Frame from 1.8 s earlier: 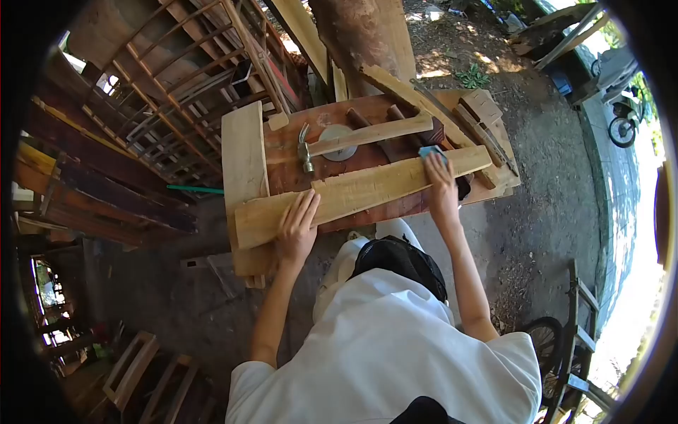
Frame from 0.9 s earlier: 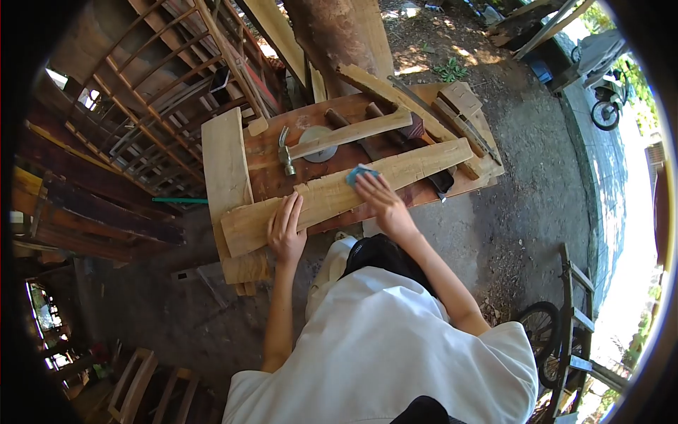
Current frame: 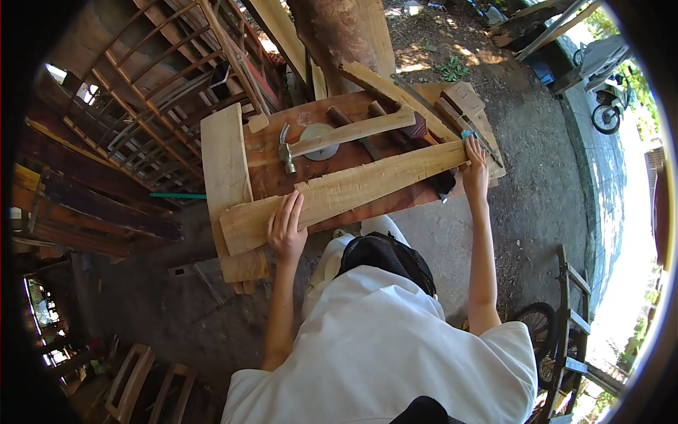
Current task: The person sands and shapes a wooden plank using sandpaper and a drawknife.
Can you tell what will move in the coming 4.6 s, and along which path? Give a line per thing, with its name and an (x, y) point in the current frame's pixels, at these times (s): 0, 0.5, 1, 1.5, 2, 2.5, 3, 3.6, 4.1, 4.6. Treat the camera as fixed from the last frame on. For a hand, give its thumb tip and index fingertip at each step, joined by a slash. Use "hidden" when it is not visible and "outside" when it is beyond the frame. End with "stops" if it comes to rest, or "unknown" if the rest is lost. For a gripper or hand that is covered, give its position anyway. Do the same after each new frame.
long tapered wooden plank: (347, 189) (348, 187) (348, 188) (348, 188) (347, 190) (342, 191) (342, 191) (336, 190) (338, 193) (326, 194)
blue sandpaper: (468, 136) (436, 147) (405, 158) (387, 165) (374, 156) (426, 148) (376, 178) (324, 217) (289, 221) (344, 189)
left hand: (295, 213)/(301, 194) (293, 214)/(300, 194) (294, 213)/(301, 194) (293, 213)/(300, 194) (293, 215)/(300, 194) (292, 215)/(293, 192) (292, 215)/(289, 192) (326, 232)/(318, 205) (288, 236)/(280, 216) (353, 202)/(349, 182)
right hand: (471, 163)/(464, 135) (439, 176)/(431, 150) (420, 189)/(401, 167) (401, 197)/(379, 175) (377, 190)/(364, 165) (429, 180)/(424, 148) (398, 203)/(379, 182) (357, 226)/(331, 210) (403, 164)/(394, 155) (396, 162)/(388, 156)

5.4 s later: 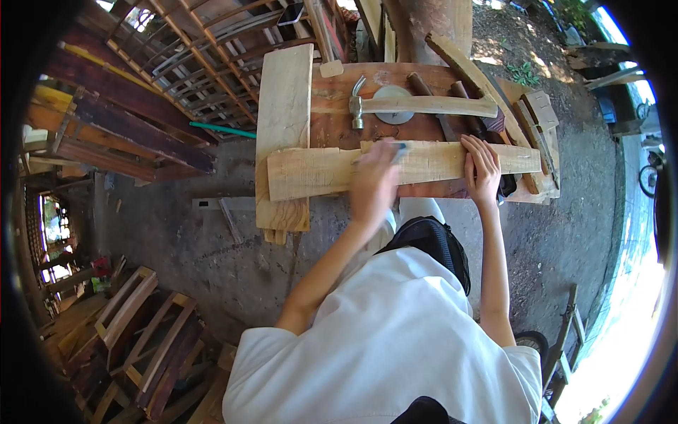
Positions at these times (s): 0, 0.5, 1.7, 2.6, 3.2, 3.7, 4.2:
long tapered wooden plank: (409, 162) (407, 163) (405, 163) (410, 169) (415, 152) stops
blue sandpaper: (394, 152) (270, 162) (318, 151) (291, 170) (308, 116) (391, 145) (279, 136)
left hand: (396, 168)/(395, 152) (270, 169)/(268, 161) (332, 164)/(336, 153) (298, 182)/(301, 170) (317, 133)/(320, 123) (402, 164)/(401, 160) (292, 145)/(289, 140)
right hand: (472, 152)/(468, 140) (471, 153)/(467, 141) (470, 152)/(466, 140) (465, 187)/(453, 157) (454, 161)/(459, 142) (452, 144)/(463, 140) (459, 133)/(465, 137)

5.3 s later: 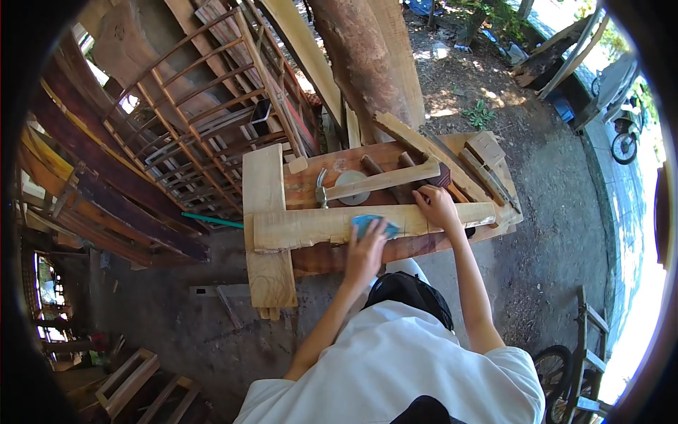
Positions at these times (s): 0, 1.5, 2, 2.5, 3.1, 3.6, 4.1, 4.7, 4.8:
blue sandpaper: (374, 226) (333, 225) (366, 221) (256, 223) (277, 211) (374, 216) (296, 214) (259, 219) (285, 212)
left hand: (382, 241)/(384, 236) (341, 239)/(342, 230) (375, 235)/(378, 229) (258, 231)/(260, 230) (285, 220)/(285, 212) (378, 230)/(381, 220) (309, 222)/(306, 210) (268, 225)/(270, 224) (297, 218)/(295, 210)

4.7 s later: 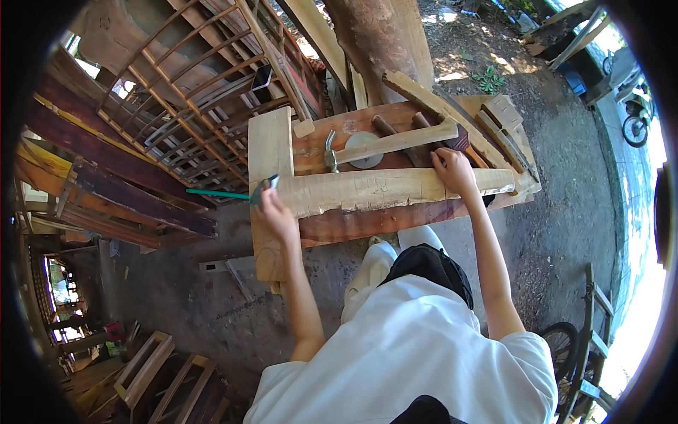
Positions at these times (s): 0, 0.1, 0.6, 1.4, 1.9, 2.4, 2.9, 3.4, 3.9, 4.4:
blue sandpaper: (265, 188) (292, 179) (294, 186) (415, 186) (424, 166) (469, 165) (439, 174) (491, 169) (417, 178) (468, 170)
left hand: (274, 194)/(276, 193) (306, 184)/(302, 176) (306, 194)/(307, 194) (371, 209)/(377, 200) (305, 182)/(293, 170) stops
right hand: (433, 156)/(438, 160) (433, 155)/(438, 160) (433, 155)/(438, 159) (404, 219)/(395, 191) (405, 189)/(412, 167) (451, 185)/(460, 162) (415, 200)/(420, 170) (487, 201)/(479, 166) (428, 210)/(411, 181) (462, 201)/(459, 170)

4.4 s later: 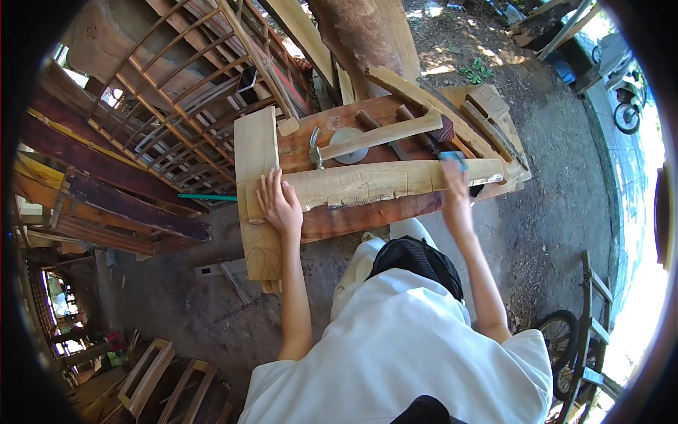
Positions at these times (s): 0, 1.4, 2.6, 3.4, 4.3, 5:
blue sandpaper: (453, 160) (491, 166) (454, 157) (494, 161) (470, 161) (476, 159)
right hand: (450, 192)/(444, 160) (483, 189)/(480, 162) (455, 188)/(446, 164) (488, 184)/(485, 159) (470, 190)/(462, 166) (475, 189)/(468, 164)

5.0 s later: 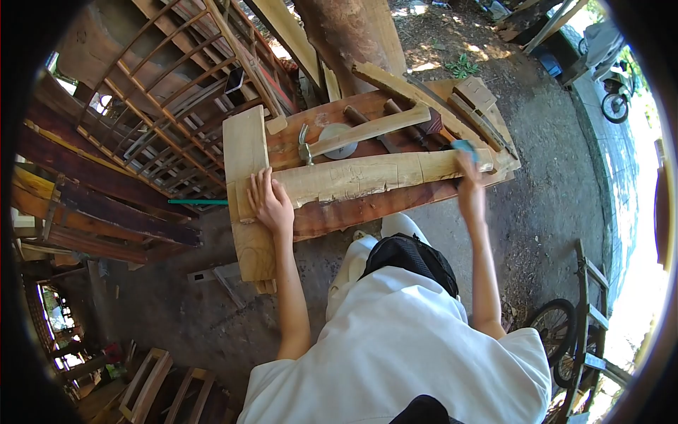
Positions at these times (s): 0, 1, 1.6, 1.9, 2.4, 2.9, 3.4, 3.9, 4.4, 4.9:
blue sandpaper: (465, 149) (358, 175) (414, 148) (402, 157) (397, 151) (451, 160) (405, 163) (400, 155) (485, 151) (426, 148)
right hand: (466, 179)/(458, 154) (376, 208)/(360, 188) (423, 184)/(407, 157) (416, 190)/(400, 169) (404, 186)/(388, 168) (469, 182)/(454, 163) (427, 187)/(410, 174) (416, 186)/(400, 169) (492, 174)/(481, 157) (439, 179)/(427, 160)

